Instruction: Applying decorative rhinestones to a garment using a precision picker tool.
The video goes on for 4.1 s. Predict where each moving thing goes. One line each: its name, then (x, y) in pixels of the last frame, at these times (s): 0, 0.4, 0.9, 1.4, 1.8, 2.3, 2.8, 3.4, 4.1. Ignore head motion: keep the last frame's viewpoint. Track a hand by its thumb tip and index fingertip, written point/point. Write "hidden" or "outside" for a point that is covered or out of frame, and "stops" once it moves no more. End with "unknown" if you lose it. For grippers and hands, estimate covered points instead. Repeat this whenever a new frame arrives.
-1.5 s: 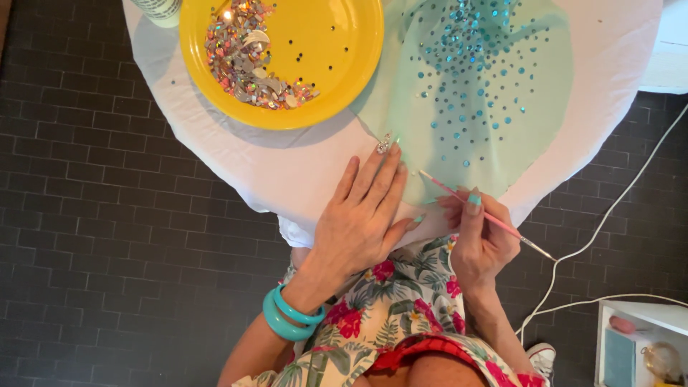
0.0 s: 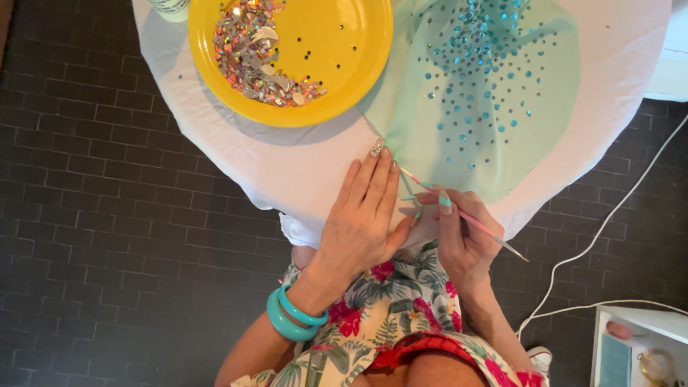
pink rhinestone picker tool: (463, 214) (457, 218) (457, 217) (455, 217) (463, 216) (550, 184) (646, 96) (661, 37) (652, 38)
left hand: (418, 212)/(396, 165) (419, 212)/(391, 165) (414, 215)/(386, 167) (414, 215)/(386, 167) (413, 215)/(386, 168) (413, 217)/(386, 171) (404, 216)/(388, 178) (395, 213)/(385, 183) (393, 212)/(383, 184)
right hand: (441, 195)/(433, 191) (433, 198)/(426, 194) (434, 197)/(424, 193) (431, 197)/(423, 191) (438, 196)/(429, 193) (535, 162)/(516, 155) (639, 72)/(610, 68) (652, 12)/(617, 23) (641, 15)/(609, 23)

